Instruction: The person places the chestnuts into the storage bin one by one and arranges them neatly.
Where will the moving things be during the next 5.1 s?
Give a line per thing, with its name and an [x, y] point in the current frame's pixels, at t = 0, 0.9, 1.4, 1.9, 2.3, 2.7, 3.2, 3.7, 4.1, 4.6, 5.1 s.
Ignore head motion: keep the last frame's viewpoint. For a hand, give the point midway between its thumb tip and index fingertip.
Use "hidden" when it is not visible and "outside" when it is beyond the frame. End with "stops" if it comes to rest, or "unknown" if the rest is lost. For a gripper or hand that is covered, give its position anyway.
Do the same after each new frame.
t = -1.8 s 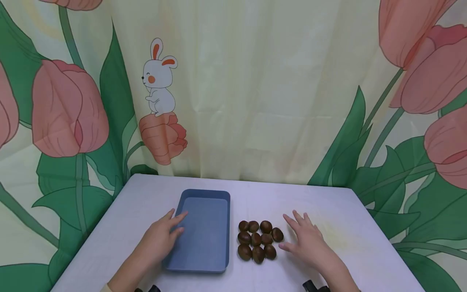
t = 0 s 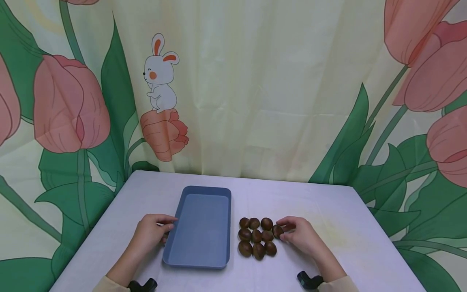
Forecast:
brown chestnut: [278, 231] [278, 232] [278, 233] [272, 223] [258, 215] [240, 209] [219, 200] [203, 197] [201, 199] stops
right hand: [281, 232] [280, 234] [282, 233] [275, 223] [261, 214] [242, 208] [220, 199] [205, 196] [202, 198] stops

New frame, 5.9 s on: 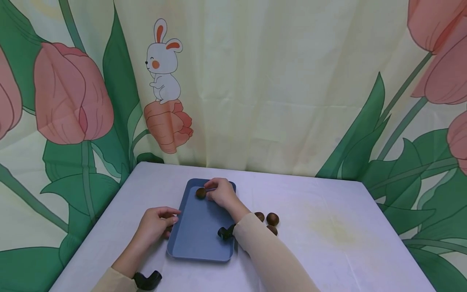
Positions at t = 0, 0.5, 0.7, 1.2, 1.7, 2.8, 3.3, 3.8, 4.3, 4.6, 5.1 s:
brown chestnut: [272, 219] [272, 219] [272, 219] [272, 219] [272, 219] [272, 219] [272, 219] [272, 219] [272, 218] [271, 216] [264, 210]
right hand: [207, 191] [211, 190] [213, 188] [219, 188] [231, 195] [274, 208] [279, 220] [275, 220] [275, 220] [274, 218] [267, 211]

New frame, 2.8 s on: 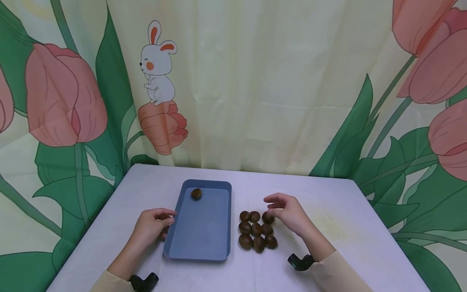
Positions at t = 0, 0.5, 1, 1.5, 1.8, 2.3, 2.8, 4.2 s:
brown chestnut: [268, 217] [268, 217] [267, 217] [267, 216] [266, 214] [260, 208] [245, 203] [200, 202]
right hand: [269, 206] [274, 218] [270, 218] [270, 218] [269, 216] [262, 209] [248, 203] [201, 202]

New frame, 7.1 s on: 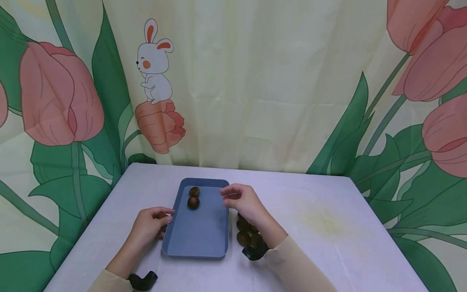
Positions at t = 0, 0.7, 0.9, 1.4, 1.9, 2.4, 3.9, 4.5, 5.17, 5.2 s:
brown chestnut: [264, 227] [264, 227] [264, 227] [264, 227] [264, 227] [265, 226] [251, 211] [221, 206] [200, 210] [199, 210]
right hand: [223, 198] [255, 207] [261, 209] [273, 216] [274, 224] [272, 229] [253, 211] [223, 205] [203, 210] [202, 211]

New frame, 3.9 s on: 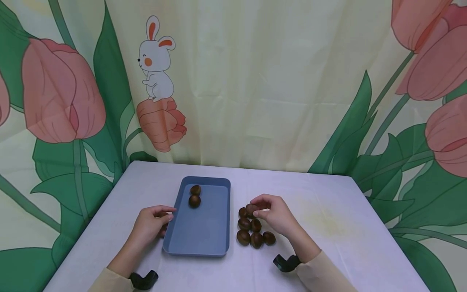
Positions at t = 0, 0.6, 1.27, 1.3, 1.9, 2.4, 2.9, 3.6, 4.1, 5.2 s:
brown chestnut: [252, 210] [222, 204] [202, 208] [201, 208] [202, 207] [199, 211] [198, 214] [194, 214] stops
right hand: [254, 209] [225, 204] [204, 209] [204, 209] [205, 208] [201, 212] [200, 214] [198, 214] [197, 212] [212, 205]

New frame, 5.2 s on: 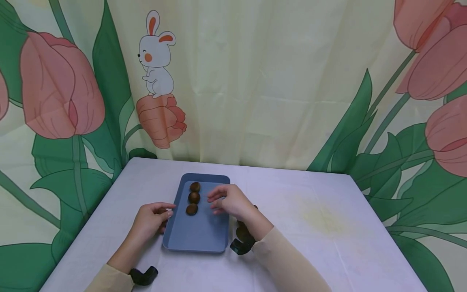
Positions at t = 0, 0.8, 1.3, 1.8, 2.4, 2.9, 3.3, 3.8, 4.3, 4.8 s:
brown chestnut: [269, 234] [269, 234] [269, 234] [269, 234] [267, 234] [266, 234] [263, 229] [252, 223] [238, 218] [219, 215]
right hand: [212, 202] [238, 208] [254, 214] [262, 223] [266, 234] [266, 234] [262, 230] [250, 223] [237, 218] [218, 214]

